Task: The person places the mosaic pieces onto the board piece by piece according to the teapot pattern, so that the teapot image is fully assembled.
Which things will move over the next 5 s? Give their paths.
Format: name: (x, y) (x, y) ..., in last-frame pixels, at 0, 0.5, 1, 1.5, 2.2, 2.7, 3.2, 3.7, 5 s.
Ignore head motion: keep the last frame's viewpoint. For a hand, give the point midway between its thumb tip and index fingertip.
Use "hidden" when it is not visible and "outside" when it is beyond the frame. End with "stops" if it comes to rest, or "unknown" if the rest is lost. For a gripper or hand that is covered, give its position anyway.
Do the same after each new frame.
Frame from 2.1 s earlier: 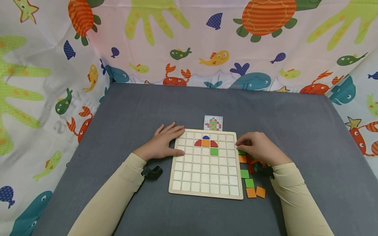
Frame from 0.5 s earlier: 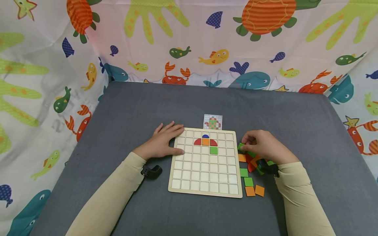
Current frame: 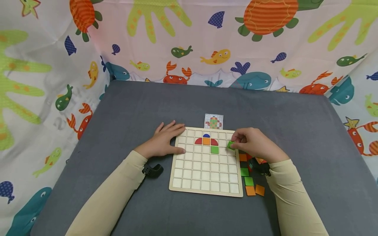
green square tile: (231, 145) (211, 147) (206, 148) stops
right hand: (232, 146) (213, 147) (207, 148) (206, 149) (207, 149) (217, 148) (234, 152) (244, 158) (246, 170)

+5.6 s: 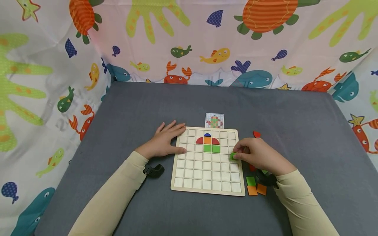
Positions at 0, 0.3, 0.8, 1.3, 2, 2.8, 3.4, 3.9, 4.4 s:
green square tile: (233, 156) (220, 152) (204, 148) (198, 148) stops
right hand: (234, 156) (222, 151) (206, 146) (199, 146) (200, 149) (223, 149) (241, 154) (244, 157) (240, 156)

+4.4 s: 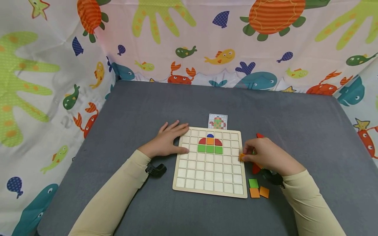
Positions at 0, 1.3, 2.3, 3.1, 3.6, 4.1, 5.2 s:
orange square tile: (242, 156) (218, 158) stops
green square tile: (258, 153) (258, 153) (258, 153) (258, 153) (256, 153) (256, 152) (238, 146)
right hand: (243, 158) (219, 158) (222, 159) (249, 146) (258, 152) (255, 153) (239, 148)

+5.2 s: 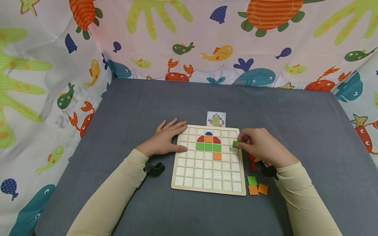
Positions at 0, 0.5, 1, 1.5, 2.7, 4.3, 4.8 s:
green square tile: (236, 144) (218, 143) (212, 151) (208, 155) stops
right hand: (238, 146) (221, 145) (212, 152) (210, 155) (235, 143) (262, 157) (262, 159)

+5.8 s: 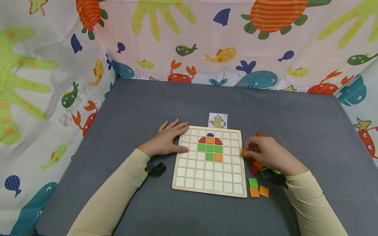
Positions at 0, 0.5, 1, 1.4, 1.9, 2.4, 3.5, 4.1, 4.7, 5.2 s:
orange square tile: (245, 153) (220, 150) (202, 151) (200, 153) stops
right hand: (245, 153) (222, 150) (205, 153) (202, 155) (201, 156) (204, 157) (240, 152) (258, 165) (263, 174) (262, 175)

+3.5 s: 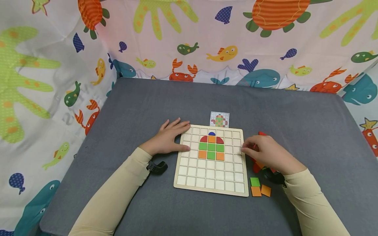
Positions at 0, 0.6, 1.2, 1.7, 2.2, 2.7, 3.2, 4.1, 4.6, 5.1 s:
green square tile: (268, 171) (268, 171) (267, 172) (265, 172) (258, 170) (237, 166) (221, 163) stops
right hand: (242, 151) (260, 164) (265, 173) (264, 174) (259, 172) (239, 166) (223, 163) (220, 164) (225, 166) (242, 167)

